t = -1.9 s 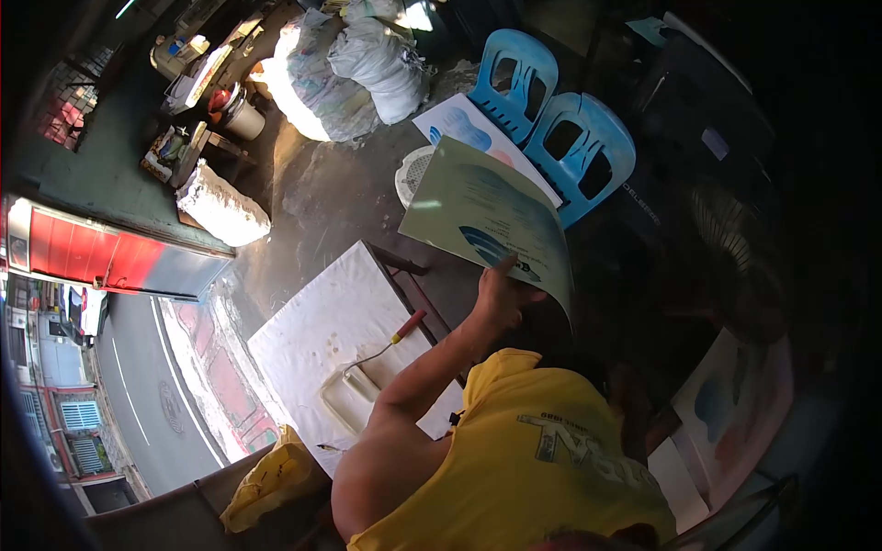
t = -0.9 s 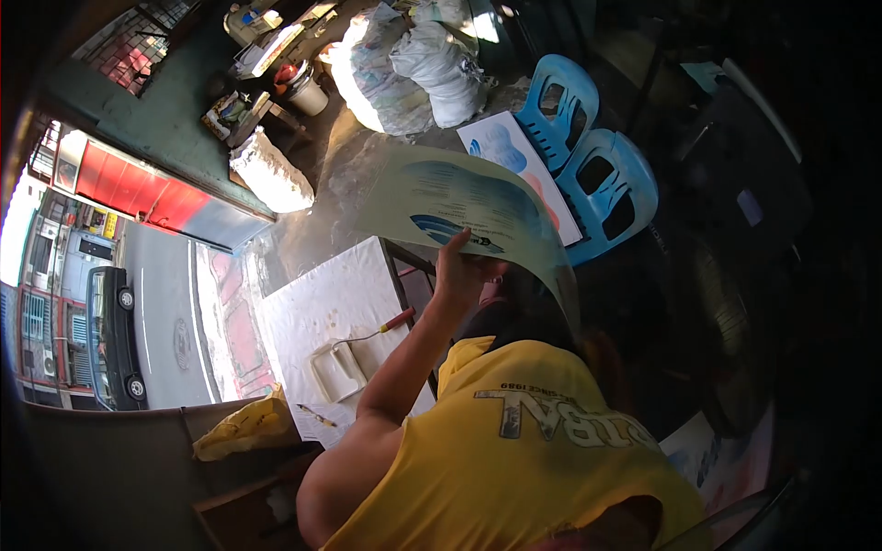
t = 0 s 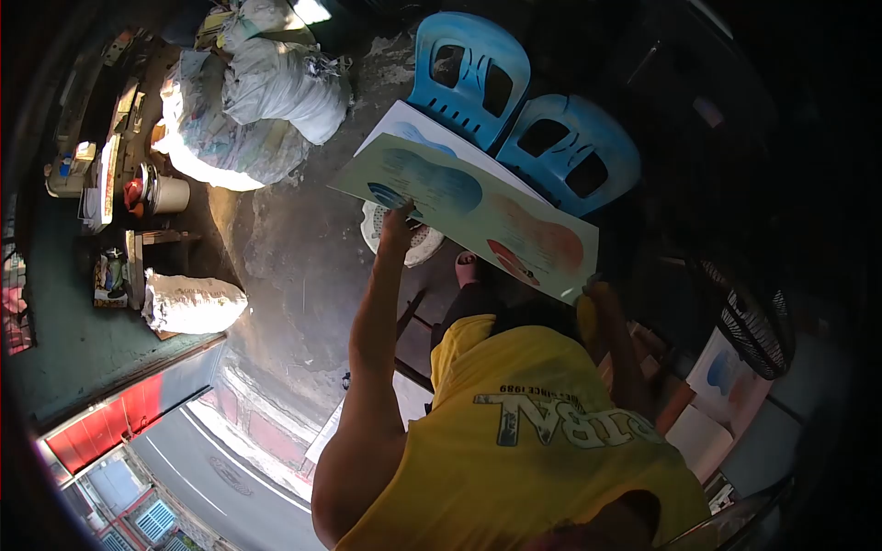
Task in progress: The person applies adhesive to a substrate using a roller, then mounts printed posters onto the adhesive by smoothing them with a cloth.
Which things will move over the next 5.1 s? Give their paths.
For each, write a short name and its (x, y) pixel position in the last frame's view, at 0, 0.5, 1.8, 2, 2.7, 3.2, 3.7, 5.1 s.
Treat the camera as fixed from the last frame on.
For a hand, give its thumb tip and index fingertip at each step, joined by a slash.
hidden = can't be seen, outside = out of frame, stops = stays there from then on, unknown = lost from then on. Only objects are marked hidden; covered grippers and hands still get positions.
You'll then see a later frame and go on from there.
folded blue and red poster: (480, 211) (465, 173) (454, 182) (454, 183) (448, 181) (464, 191) stops
yellow cloth with small dark tool: (587, 317) (552, 288) (556, 257) (547, 250) (533, 259) (589, 344) (592, 430) (534, 463)
left hand: (409, 199)/(414, 199) (390, 157)/(390, 158) (375, 150)/(357, 139) (377, 152)/(362, 142) (379, 164)/(369, 161) (494, 245)/(480, 247) (625, 334)/(618, 327) (588, 456)/(584, 456)
right hand: (586, 287)/(588, 278) (547, 266)/(552, 260) (553, 236)/(555, 234) (543, 229)/(545, 225) (533, 233)/(541, 220) (601, 321)/(617, 306) (612, 434)/(613, 433) (510, 477)/(513, 474)

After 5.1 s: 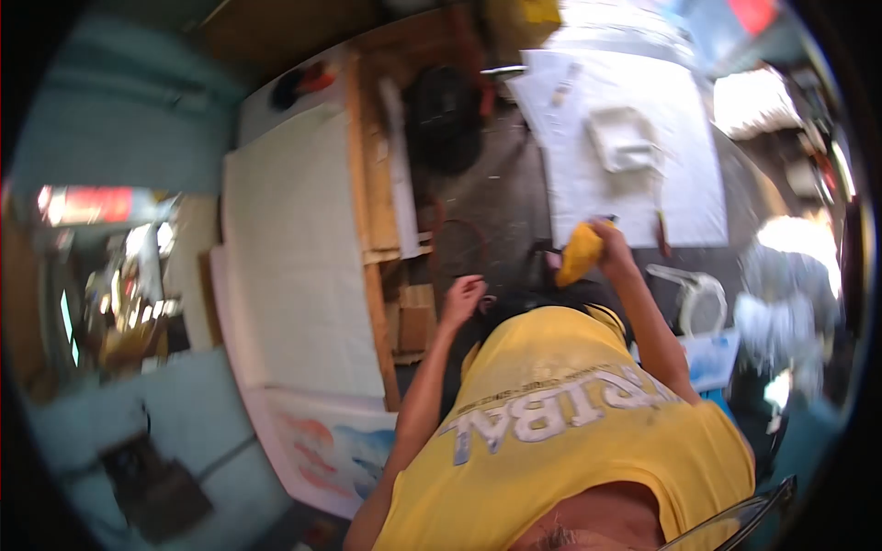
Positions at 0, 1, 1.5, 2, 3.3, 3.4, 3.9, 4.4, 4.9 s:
glossy blue and red poster sheet: (331, 448) (331, 448) (349, 460) (352, 460) (361, 467) (358, 468) (352, 473) stops
yellow cloth with small dark tool: (579, 253) (455, 301) (385, 359) (376, 304) (357, 336) (356, 341) (354, 368) (379, 435) (376, 439)
left hand: (483, 285)/(479, 276) (420, 436)/(380, 419) (423, 433)/(399, 418) (417, 430)/(397, 421) (407, 438)/(403, 441) (405, 442)/(401, 444) (380, 462)/(377, 467) (379, 469)/(377, 474) (376, 474)/(373, 478)
right hand: (592, 219)/(586, 222) (426, 291)/(415, 284) (370, 362)/(357, 363) (359, 321)/(353, 319) (347, 356)/(340, 354) (348, 361)/(341, 360) (350, 393)/(345, 391) (366, 456)/(372, 450) (364, 458)/(367, 453)

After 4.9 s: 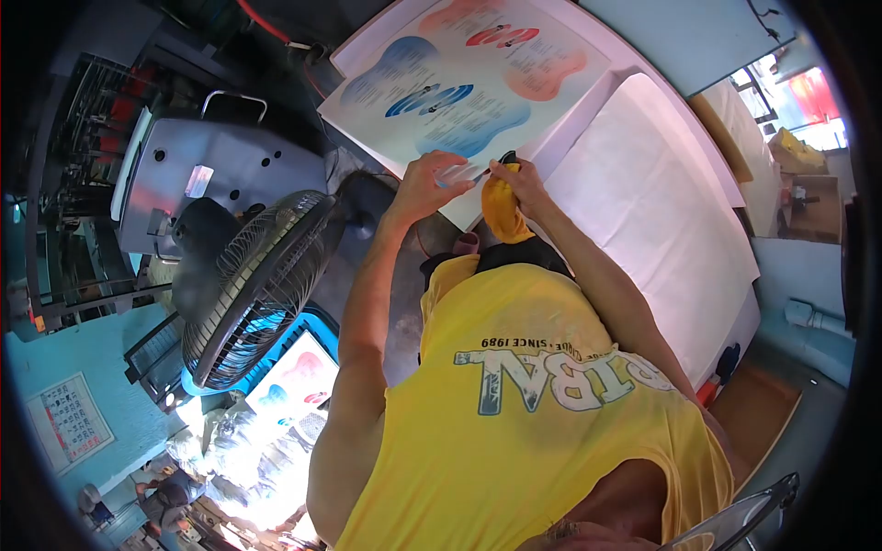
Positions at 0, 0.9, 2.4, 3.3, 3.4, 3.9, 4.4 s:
glossy blue and red poster sheet: (462, 76) (464, 75) (708, 241) (645, 265) (645, 263) (720, 307) (810, 368)
yellow cloth with small dark tool: (503, 208) (524, 210) (664, 362) (593, 364) (591, 362) (677, 367) (757, 493)
left hand: (470, 184)/(463, 162) (460, 160)/(449, 159) (585, 178)/(579, 175) (558, 201)/(557, 185) (558, 198)/(556, 184) (598, 202)/(609, 182) (718, 224)/(725, 189)
right hand: (492, 164)/(492, 167) (506, 181)/(521, 167) (692, 365)/(687, 361) (617, 349)/(612, 347) (615, 348)/(609, 346) (700, 366)/(697, 367) (781, 477)/(783, 478)

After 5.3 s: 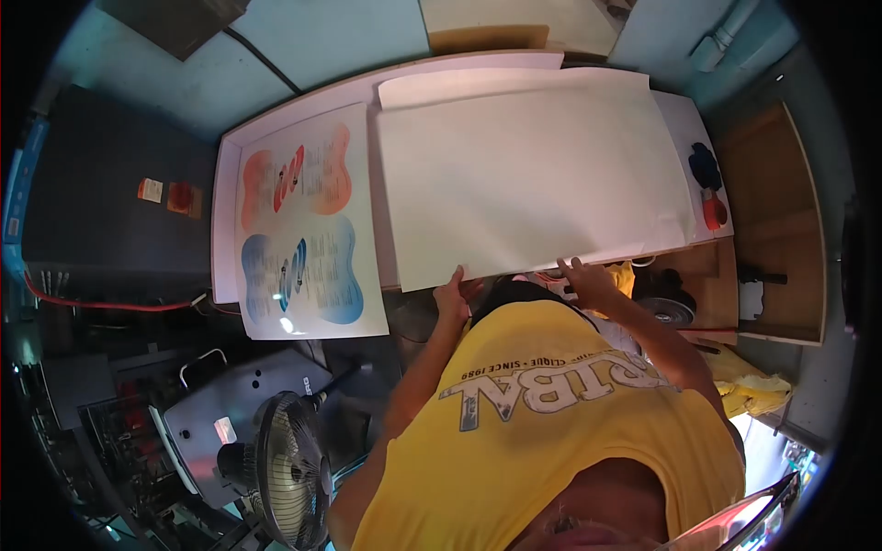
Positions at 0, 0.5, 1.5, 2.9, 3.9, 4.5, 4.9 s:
glossy blue and red poster sheet: (524, 186) (513, 190) (510, 117) (503, 135) (492, 144) (493, 138) (496, 132)
yellow cloth with small dark tool: (620, 280) (638, 244) (616, 88) (551, 159) (599, 167) (547, 385) (523, 411)
left hand: (460, 267)/(463, 268) (453, 274)/(453, 272) (475, 148)/(458, 113) (489, 154)/(484, 134) (422, 173)/(386, 153) (435, 145)/(422, 106) (434, 113)/(424, 99)
right hand: (571, 306)/(562, 261) (598, 245)/(594, 232) (575, 89)/(563, 69) (514, 141)/(513, 127) (599, 134)/(608, 130) (576, 355)/(582, 358) (562, 395)/(563, 400)

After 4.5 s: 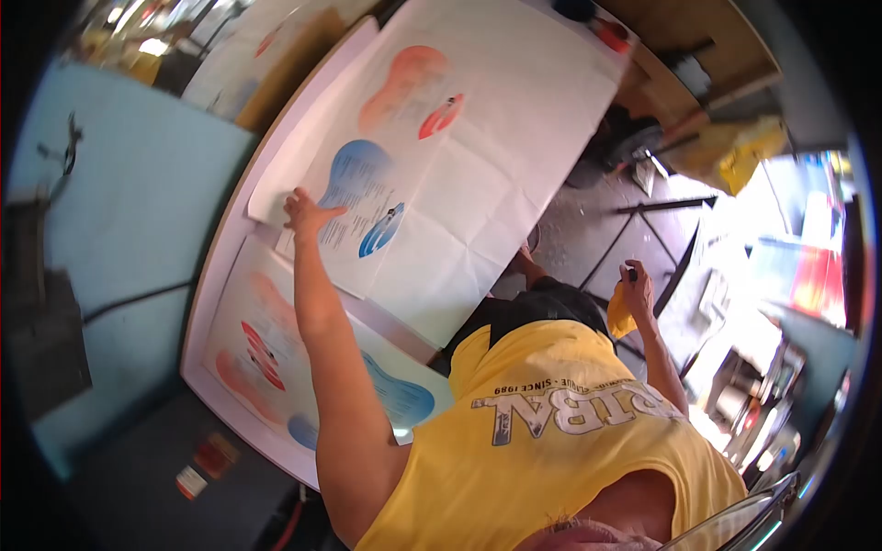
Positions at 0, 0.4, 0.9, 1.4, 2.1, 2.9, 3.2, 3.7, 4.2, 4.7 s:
glossy blue and red poster sheet: (383, 154) (369, 146) (468, 190) (439, 173) (452, 167) (455, 155) (460, 151) (463, 149) (448, 160) (438, 160)
yellow cloth with small dark tool: (622, 310) (620, 344) (617, 339) (618, 337) (559, 202) (562, 181) (566, 178) stops
left hand: (344, 211)/(297, 189) (316, 190)/(294, 187) (475, 294)/(483, 274) (479, 300)/(489, 273) (476, 299)/(487, 274) (486, 290)/(499, 266) (489, 287)/(503, 264) (488, 286)/(505, 264) (493, 287)/(507, 263) (499, 289)/(512, 265)
right hand: (623, 268)/(628, 264) (638, 306)/(640, 306) (632, 302)/(632, 304) (626, 303)/(625, 302) (569, 158)/(569, 166) (573, 147)/(576, 154) (578, 148)/(580, 153) (580, 151)/(588, 153) stops

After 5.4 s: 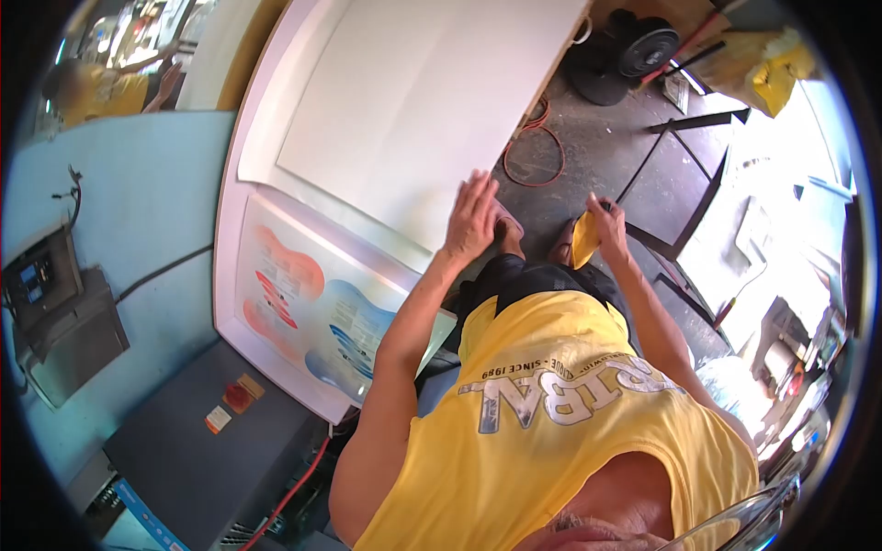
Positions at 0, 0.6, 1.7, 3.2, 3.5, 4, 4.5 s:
yellow cloth with small dark tool: (586, 240) (556, 229) (571, 263) (618, 261) (609, 261) (594, 266) (586, 271)
paint roller with red handle: (750, 281) (750, 281) (765, 292) (774, 291) stops
left hand: (499, 209)/(499, 182) (574, 214)/(557, 209) (591, 231)/(567, 245) (636, 235)/(636, 232) (629, 232)/(629, 230) (613, 238)/(614, 235) (604, 243)/(605, 240)
right hand: (590, 197)/(586, 202) (712, 279)/(725, 282) (759, 312)/(757, 317) (774, 311)/(770, 313) (778, 305)/(774, 309) (775, 309)/(773, 310) (776, 303)/(773, 302)

